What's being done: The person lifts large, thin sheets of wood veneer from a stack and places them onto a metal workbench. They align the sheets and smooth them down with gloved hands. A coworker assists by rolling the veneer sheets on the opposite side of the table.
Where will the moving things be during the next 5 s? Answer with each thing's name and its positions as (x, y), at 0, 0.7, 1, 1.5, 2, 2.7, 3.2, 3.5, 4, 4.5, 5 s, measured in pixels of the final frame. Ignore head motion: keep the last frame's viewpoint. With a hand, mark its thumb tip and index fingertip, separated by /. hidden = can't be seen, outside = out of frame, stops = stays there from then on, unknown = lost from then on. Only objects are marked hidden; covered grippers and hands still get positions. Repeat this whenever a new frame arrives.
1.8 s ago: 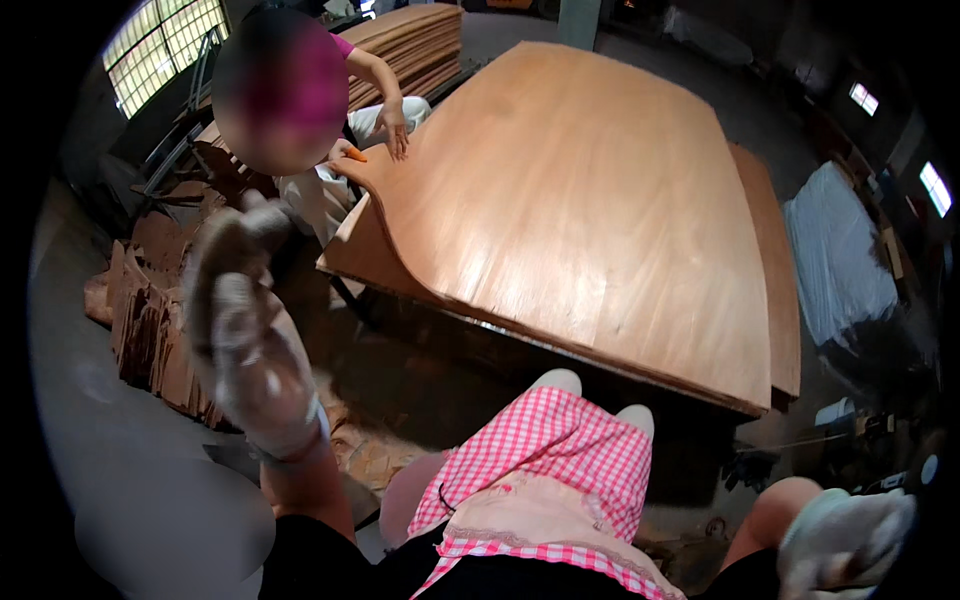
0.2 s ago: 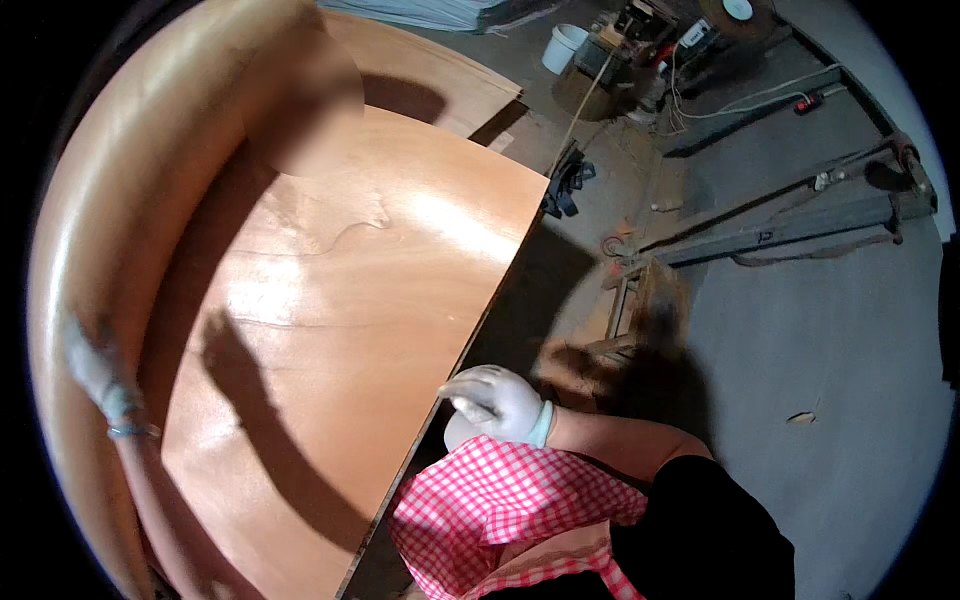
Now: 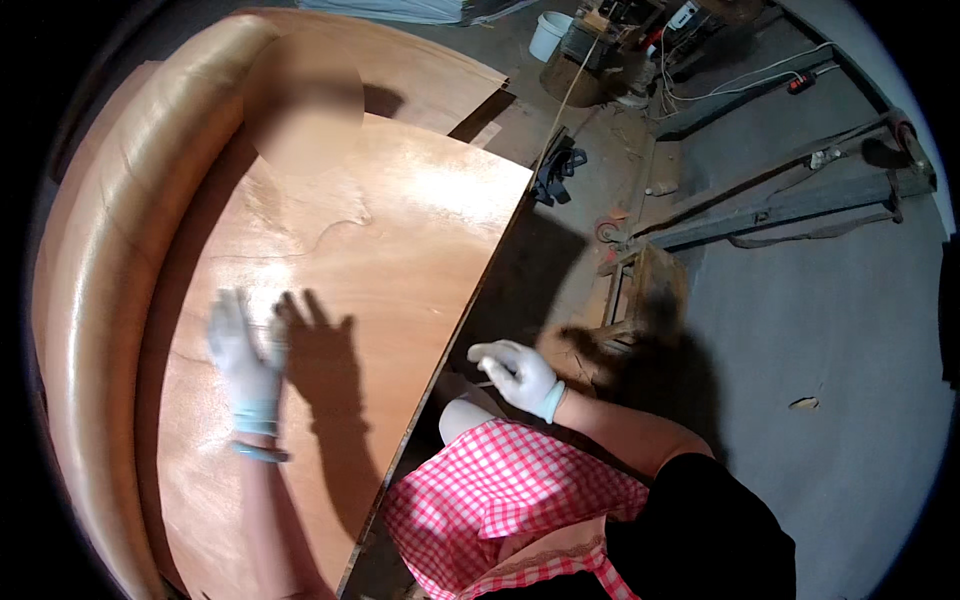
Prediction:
thin brown paper tape strip: (567, 97) (567, 97) (567, 97) (548, 122) (616, 118) (884, 317) outside hidden hidden hidden hidden
left hand: (278, 320)/(239, 287) (349, 333)/(315, 303) (339, 323)/(308, 291) (347, 331)/(330, 285) (346, 328)/(311, 300) (386, 415)/(384, 397) (443, 498)/(429, 487) (446, 508)/(429, 517) (472, 512)/(458, 497) (476, 521)/(463, 502) (435, 551)/(430, 541)
right hand: (485, 361)/(475, 351) (528, 247)/(529, 248) (522, 207)/(522, 211) (525, 215)/(524, 215) (537, 202)/(530, 203) (473, 393)/(464, 385) (445, 512)/(439, 505) (472, 505)/(465, 493) (471, 541)/(463, 521) (465, 554)/(465, 530) (427, 571)/(415, 550)

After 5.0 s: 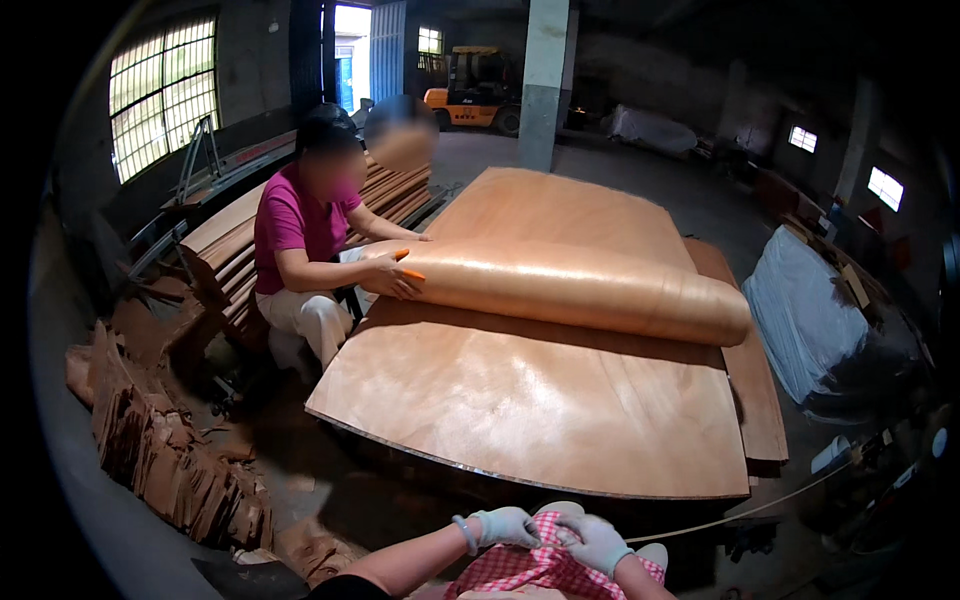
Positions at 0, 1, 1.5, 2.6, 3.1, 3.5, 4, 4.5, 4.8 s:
thin brown paper tape strip: (682, 531) (647, 512) (639, 511) (583, 470) (535, 474) (468, 480) (448, 464) (441, 467) (457, 467)
left hand: (539, 548)/(536, 546) (476, 487)/(498, 502) (506, 468)/(509, 466) (463, 467)/(461, 465) (383, 453)/(384, 449) (324, 429)/(323, 430) (303, 404)/(300, 405) stops
right hand: (556, 535)/(555, 529) (555, 497)/(549, 497) (556, 503)/(549, 506) (612, 459)/(615, 445) (649, 482)/(650, 480) (681, 496)/(682, 496) (678, 496)/(683, 500) (672, 497)/(678, 503) (668, 499)/(674, 501)

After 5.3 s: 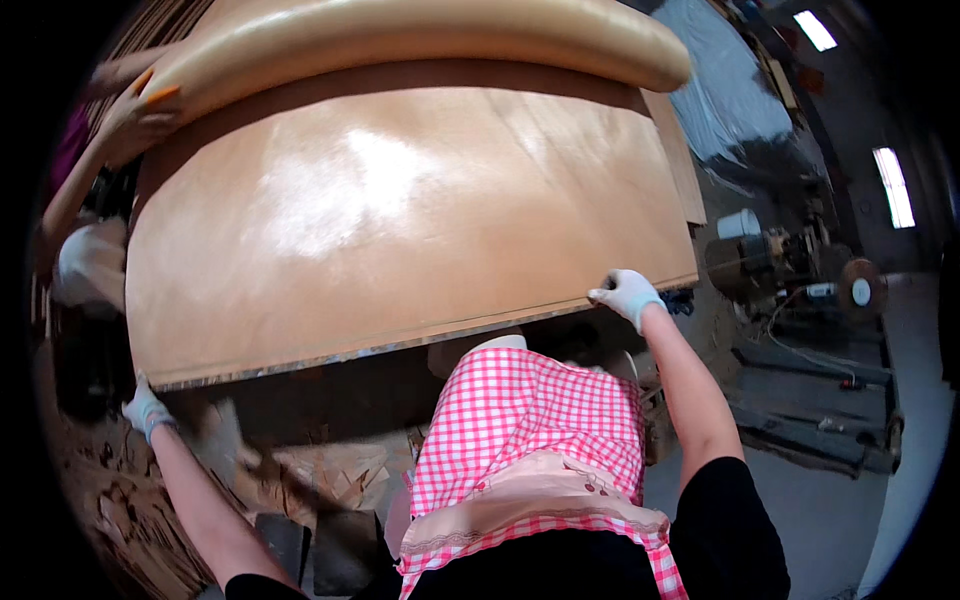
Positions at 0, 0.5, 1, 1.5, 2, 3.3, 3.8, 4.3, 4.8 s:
thin brown paper tape strip: (398, 339) (514, 311) (562, 304) (570, 300) (707, 293) (569, 409) (587, 405) (632, 400) (627, 398)
left hand: (139, 371)/(125, 403) (453, 289)/(428, 243) (525, 300)/(502, 243) (515, 301)/(497, 246) (525, 299)/(507, 248) (469, 420)/(468, 412) (452, 422)/(453, 421) (473, 413)/(474, 414) (451, 413)/(450, 417)
right hand: (593, 295)/(609, 293) (573, 299)/(584, 291) (658, 286)/(655, 282) (676, 277)/(677, 274) (668, 291)/(666, 291) (475, 440)/(463, 403) (509, 441)/(504, 420) (524, 435)/(524, 419) (535, 423)/(531, 409)

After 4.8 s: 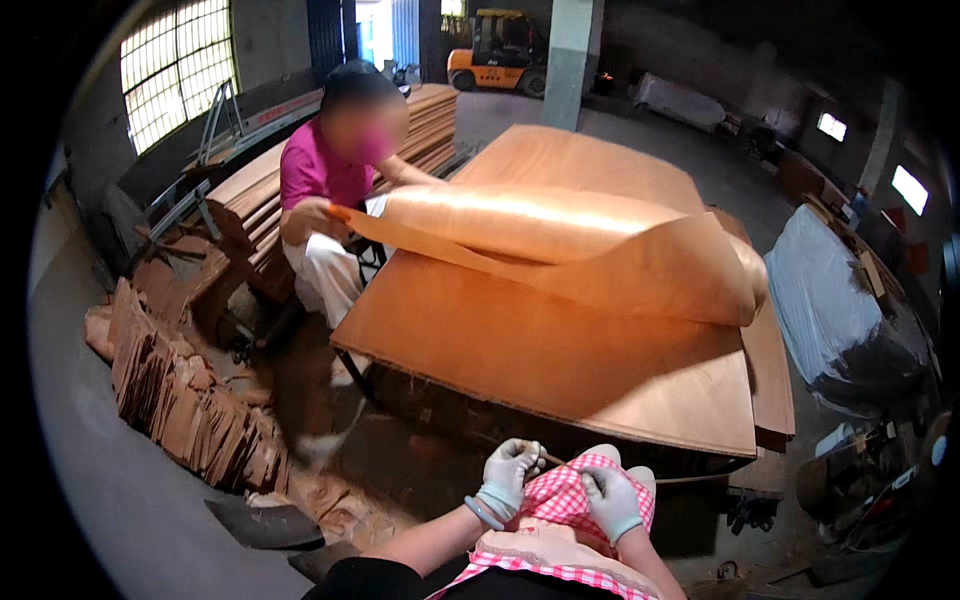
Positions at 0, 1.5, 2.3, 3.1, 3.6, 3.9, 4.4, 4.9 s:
thin brown paper tape strip: (653, 481) (525, 407) (473, 400) (486, 405) (513, 419) (572, 433) (639, 445) (645, 448)
left hand: (532, 447)/(530, 449) (373, 356)/(373, 363) (345, 350)/(339, 354) (339, 348)/(331, 350) (326, 347)/(301, 349) (432, 354)/(412, 334) (601, 433)/(592, 388) (588, 434)/(581, 389)
right hand: (581, 479)/(583, 476) (688, 439)/(691, 442) (690, 441)/(691, 447) (664, 441)/(673, 447) (640, 445)/(654, 448) (634, 444)/(647, 447) (663, 448)/(664, 448) (744, 461)/(746, 461)

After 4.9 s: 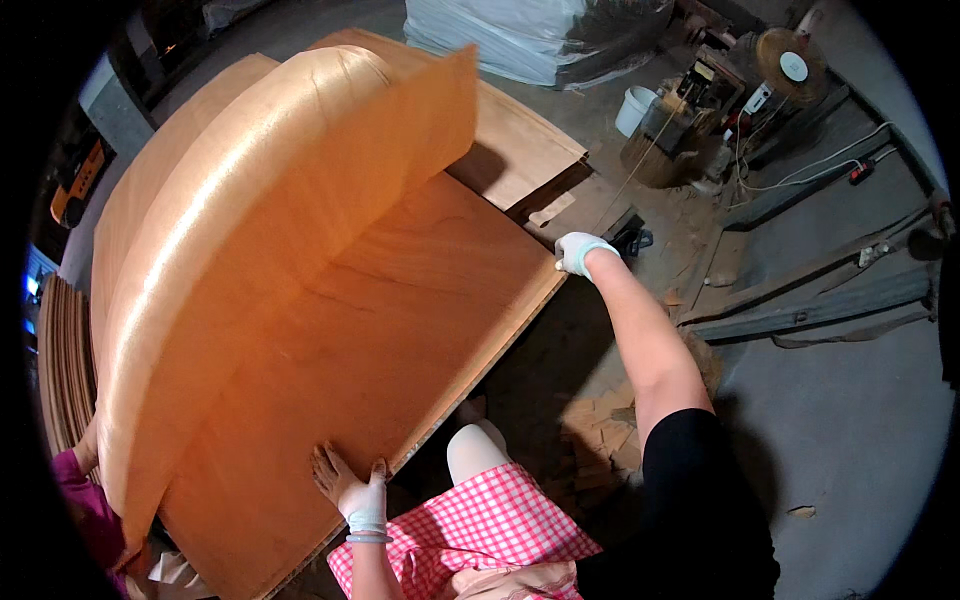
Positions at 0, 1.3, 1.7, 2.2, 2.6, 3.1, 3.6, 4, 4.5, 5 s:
thin brown paper tape strip: (438, 408) (318, 529) (299, 546) (296, 556) (315, 541) (344, 508) (410, 435) (437, 401) (591, 234) (397, 495)
left hand: (380, 464)/(323, 445) (293, 558)/(284, 561) (243, 594)/(247, 599) (245, 598)/outside (251, 596)/outside (237, 595)/outside (374, 464)/(312, 450) (365, 472)/(311, 458) (421, 500)/(400, 487) (357, 535)/(354, 533)
right hand: (561, 267)/(564, 258) (363, 494)/(366, 483) (424, 402)/(434, 395) (396, 451)/(407, 440) (397, 453)/(410, 443) (415, 434)/(431, 412) (427, 415)/(433, 401) (556, 266)/(555, 258) (520, 310)/(526, 305) (366, 547)/(347, 515)

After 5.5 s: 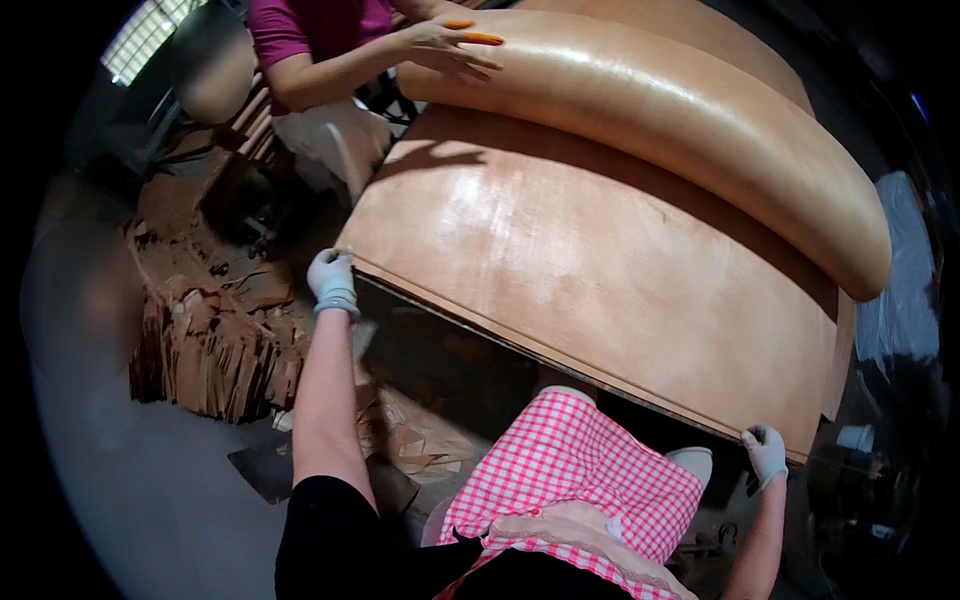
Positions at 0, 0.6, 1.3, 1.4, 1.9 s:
thin brown paper tape strip: (540, 348) (615, 383) (718, 422) (714, 420) (828, 470)
left hand: (348, 252)/(340, 253) (469, 264)/(441, 231) (671, 395)/(677, 336) (668, 394)/(672, 336) (703, 455)/(706, 438)
right hand: (744, 434)/(746, 435) (713, 426)/(725, 427) (792, 454)/(792, 450) (790, 452)/(791, 450) (779, 457)/(778, 457)

